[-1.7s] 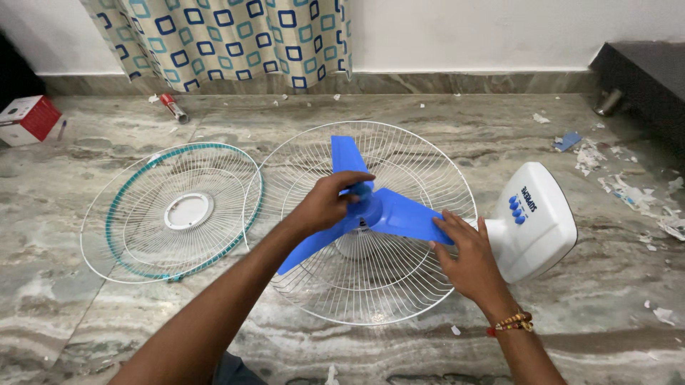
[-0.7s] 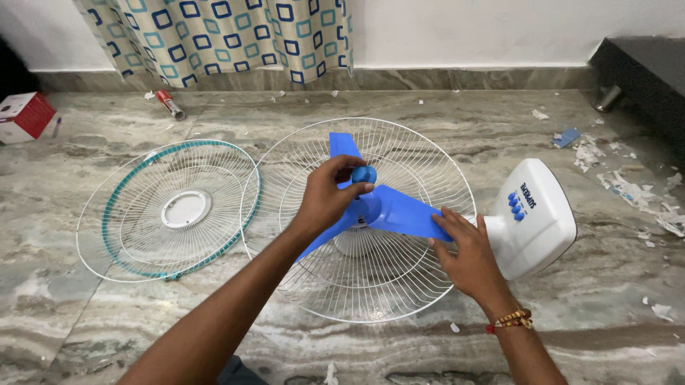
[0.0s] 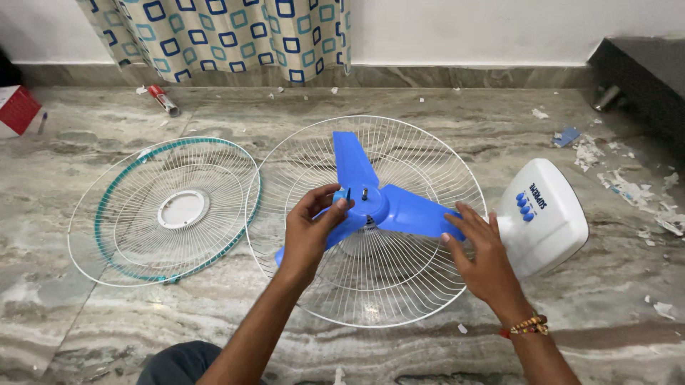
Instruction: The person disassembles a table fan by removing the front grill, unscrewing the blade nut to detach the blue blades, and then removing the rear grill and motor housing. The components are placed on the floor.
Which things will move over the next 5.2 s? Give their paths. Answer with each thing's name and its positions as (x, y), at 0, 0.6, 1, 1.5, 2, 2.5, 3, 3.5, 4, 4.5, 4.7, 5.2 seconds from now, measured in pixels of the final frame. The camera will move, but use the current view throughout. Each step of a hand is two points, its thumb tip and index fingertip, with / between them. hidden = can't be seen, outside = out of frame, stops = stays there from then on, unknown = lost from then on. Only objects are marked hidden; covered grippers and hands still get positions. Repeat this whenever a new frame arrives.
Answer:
small blue blade nut: (342, 198) (332, 218) (366, 244) (377, 255) (377, 253) (320, 230) (183, 218) (165, 212) (180, 198) (176, 205) stops
left hand: (342, 202)/(339, 186) (312, 213)/(337, 207) (345, 238)/(372, 242) (359, 245)/(377, 254) (361, 250)/(373, 245) (311, 224)/(323, 218) (175, 218)/(183, 215) (160, 219)/(162, 220) (172, 204)/(172, 207) (174, 208)/(175, 212) (176, 207)/(176, 210) (169, 207)/(176, 203)
right hand: (446, 238)/(446, 216) (421, 261)/(420, 235) (374, 278)/(389, 231) (374, 279)/(387, 239) (381, 277)/(390, 242) (401, 259)/(407, 230) (434, 239)/(448, 210) (442, 237)/(455, 209) (448, 234)/(458, 208) (449, 234)/(460, 210) (448, 233)/(457, 209) (455, 240)/(465, 212)

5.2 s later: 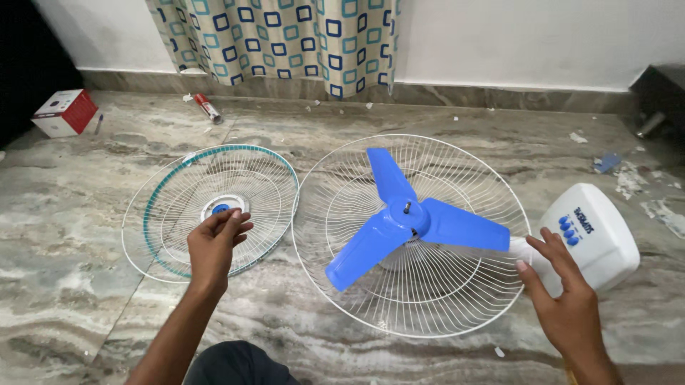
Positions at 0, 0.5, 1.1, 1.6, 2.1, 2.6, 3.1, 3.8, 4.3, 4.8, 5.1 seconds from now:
blue three-blade fan propeller: (406, 215) (406, 215) (406, 215) (406, 215) (406, 215) (414, 219) (411, 218) (413, 210) (417, 201) (387, 199) (345, 201)
left hand: (235, 215)/(240, 211) (306, 231)/(302, 217) (322, 255)/(317, 234) (320, 256)/(312, 232) (347, 241)/(338, 216) (424, 252)/(385, 202) (415, 248)/(390, 203) (415, 236)/(399, 201) (422, 232)/(397, 187) (388, 233)/(358, 187) (348, 238)/(318, 191)
right hand: (519, 267)/(528, 239) (562, 286)/(566, 260) (570, 299)/(570, 290) (550, 283)/(548, 266) (535, 285)/(538, 265) (517, 255)/(526, 228) (482, 258)/(495, 225) (486, 255)/(500, 219) (497, 245)/(518, 208) (485, 250)/(506, 210) (452, 267)/(467, 223)

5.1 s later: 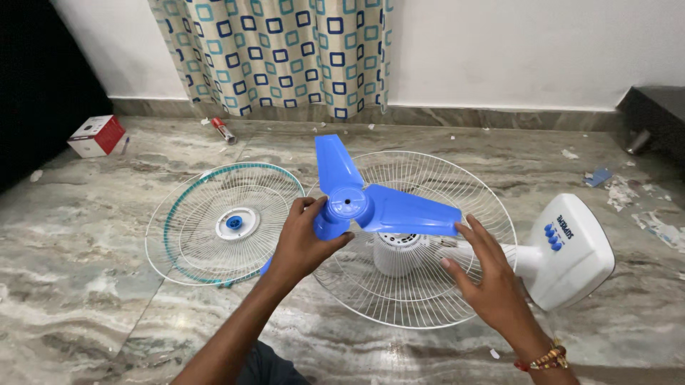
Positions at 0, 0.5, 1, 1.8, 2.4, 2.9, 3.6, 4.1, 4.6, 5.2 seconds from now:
blue three-blade fan propeller: (348, 205) (302, 209) (219, 214) (207, 240) stops
left hand: (350, 239)/(324, 197) (303, 241)/(274, 203) (219, 240)/(186, 213) (195, 263)/(184, 231) (196, 267)/(181, 230) (208, 247)/(192, 216) (291, 216)/(277, 199) (322, 240)/(302, 217) (323, 244)/(311, 225) (316, 241)/(308, 228)
right hand: (445, 263)/(459, 224) (404, 270)/(419, 227) (386, 257)/(397, 221) (371, 251)/(380, 226) (373, 256)/(381, 228) (375, 251)/(384, 221) (444, 272)/(449, 239) (498, 277)/(518, 246) (506, 284)/(530, 249) (499, 280)/(530, 244)

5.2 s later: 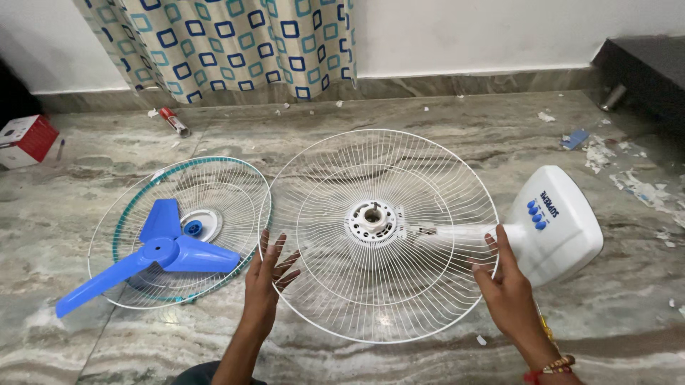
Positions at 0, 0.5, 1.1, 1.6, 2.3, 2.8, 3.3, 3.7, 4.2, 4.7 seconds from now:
left hand: (271, 249)/(264, 232) (276, 255)/(269, 240) (314, 235)/(307, 219) (382, 234)/(371, 208) (384, 236)/(365, 213) (378, 237)/(361, 204) (361, 228)/(360, 214) (386, 244)/(371, 207) (375, 237)/(361, 208) (375, 238)/(363, 211)
right hand: (475, 269)/(505, 227) (488, 259)/(505, 230) (470, 250)/(482, 218) (467, 256)/(478, 225) (482, 234)/(501, 210) (468, 244)/(484, 223) stops

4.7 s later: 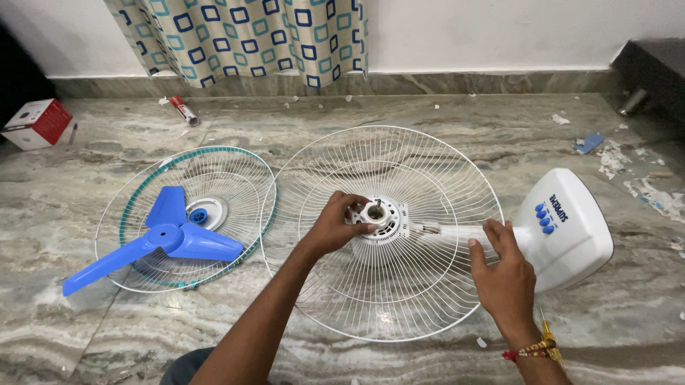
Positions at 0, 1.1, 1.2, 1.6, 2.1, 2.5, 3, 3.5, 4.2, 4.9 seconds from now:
left hand: (377, 232)/(366, 205) (378, 232)/(363, 208) (381, 231)/(362, 213) (379, 234)/(358, 225) (379, 234)/(375, 195) (380, 231)/(374, 203) (381, 234)/(372, 205) (381, 236)/(362, 203) (375, 232)/(380, 200) (394, 226)/(362, 212)

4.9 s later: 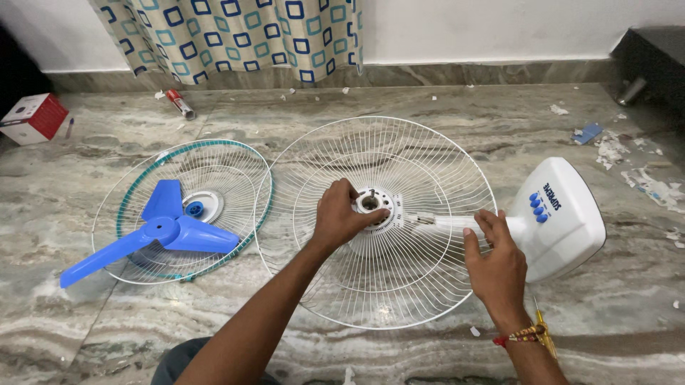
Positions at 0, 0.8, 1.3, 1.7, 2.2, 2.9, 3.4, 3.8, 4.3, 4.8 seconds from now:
left hand: (387, 216)/(356, 202) (371, 222)/(369, 188) (371, 224)/(368, 192) (365, 223)/(365, 172) (373, 221)/(362, 197) (377, 223)/(353, 195) (371, 224)/(371, 188) (372, 221)/(367, 195) (389, 217)/(357, 205) (369, 223)/(348, 197)

